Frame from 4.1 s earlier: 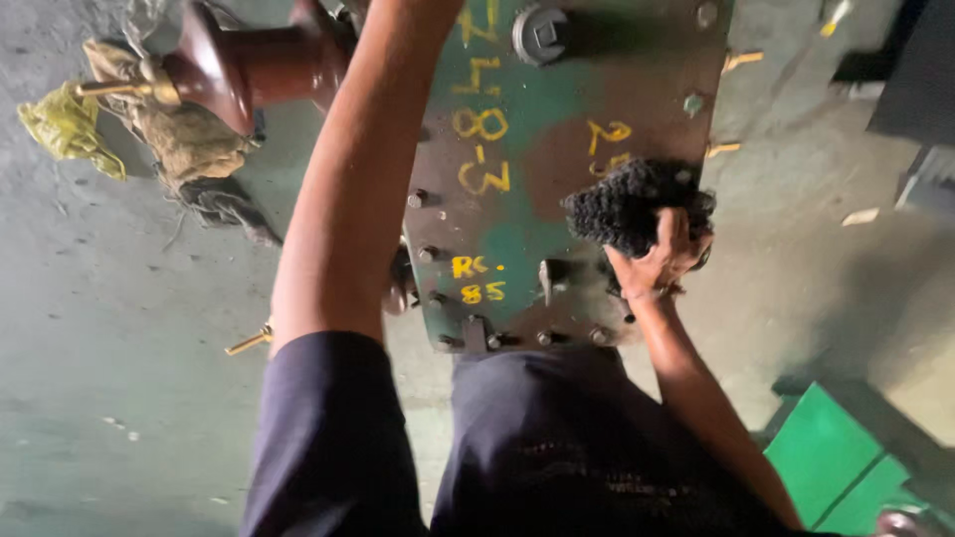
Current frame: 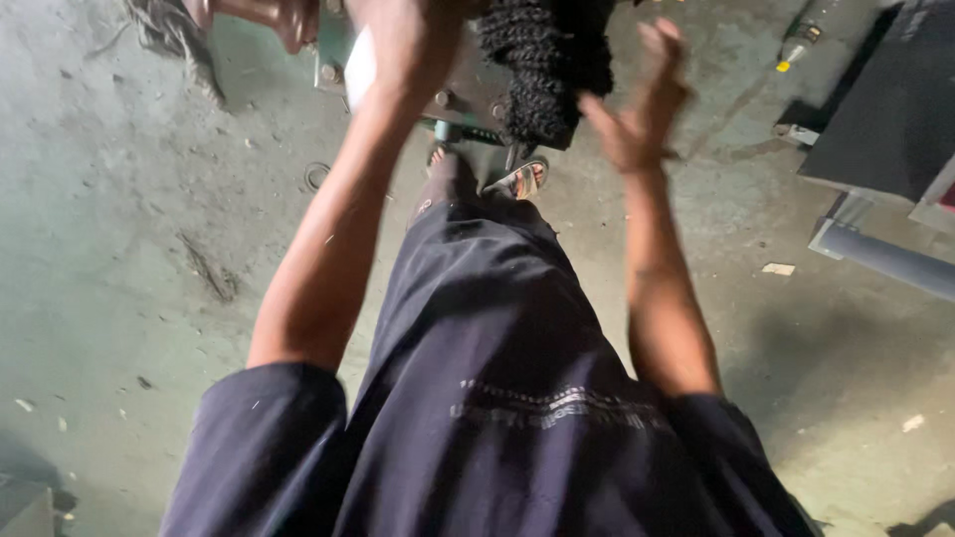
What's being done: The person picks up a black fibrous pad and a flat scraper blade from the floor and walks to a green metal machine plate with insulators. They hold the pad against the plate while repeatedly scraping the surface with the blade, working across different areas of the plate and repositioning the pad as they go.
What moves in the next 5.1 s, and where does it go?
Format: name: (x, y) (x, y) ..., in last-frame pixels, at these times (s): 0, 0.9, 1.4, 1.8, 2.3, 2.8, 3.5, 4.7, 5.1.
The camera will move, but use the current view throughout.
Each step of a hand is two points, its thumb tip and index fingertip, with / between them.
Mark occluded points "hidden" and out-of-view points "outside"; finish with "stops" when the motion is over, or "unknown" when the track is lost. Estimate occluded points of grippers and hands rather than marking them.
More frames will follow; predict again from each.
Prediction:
black fibrous pad: (545, 63) (895, 161) (854, 183) (895, 121) (868, 76) (834, 61) (821, 82) outside outside
flat grey scraper blade: (363, 72) (411, 115) (416, 140) (416, 136) (357, 161) (449, 202) (451, 197) (436, 128) (437, 132)
left hand: (446, 25)/outside (482, 89)/(487, 50) (488, 133)/(500, 94) (473, 85)/(466, 41) (432, 124)/(429, 96) (487, 168)/(482, 133) (479, 154)/(463, 119) (512, 89)/(504, 43) (520, 82)/(510, 57)
right hand: (593, 104)/(648, 41) (925, 195)/(931, 181) (894, 202)/(887, 170) outside/(932, 111) outside/(926, 57) (896, 71)/(859, 41) (878, 92)/(851, 58) outside outside

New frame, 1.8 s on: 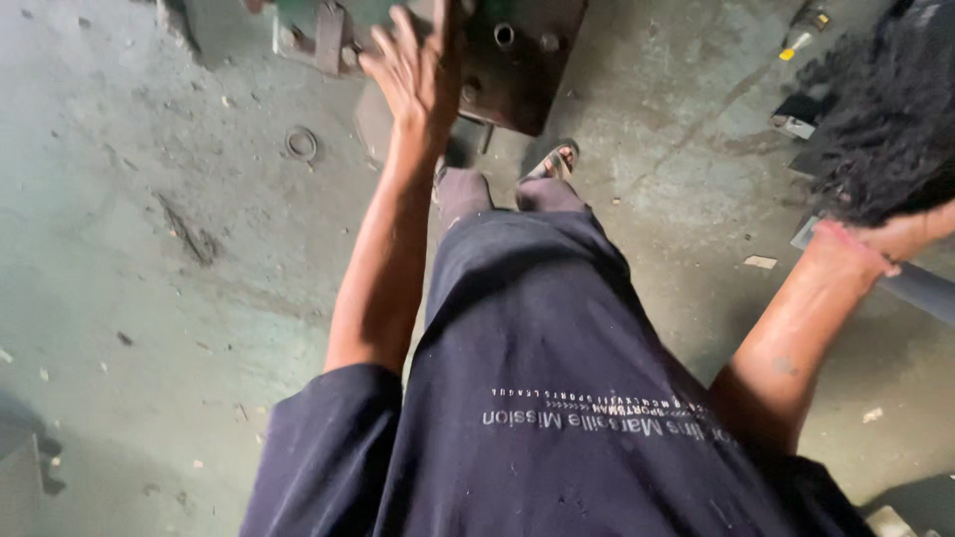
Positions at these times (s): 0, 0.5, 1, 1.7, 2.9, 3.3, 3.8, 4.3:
black fibrous pad: (886, 122) (865, 70) (829, 52) (812, 75) outside outside outside hidden
flat grey scraper blade: (388, 104) (324, 128) (419, 178) (419, 174) (402, 99) (405, 102) (396, 56) (451, 14)
left hand: (450, 51)/(443, 1) (407, 92)/(404, 61) (460, 144)/(456, 106) (450, 129)/(434, 90) (488, 59)/(481, 6) (497, 52)/(489, 23) (515, 55)/(511, 29) (485, 39)/outside
right hand: (945, 159)/(926, 113) (953, 91)/(927, 54) (892, 68)/(858, 31) (868, 91)/(846, 50) outside outside outside outside

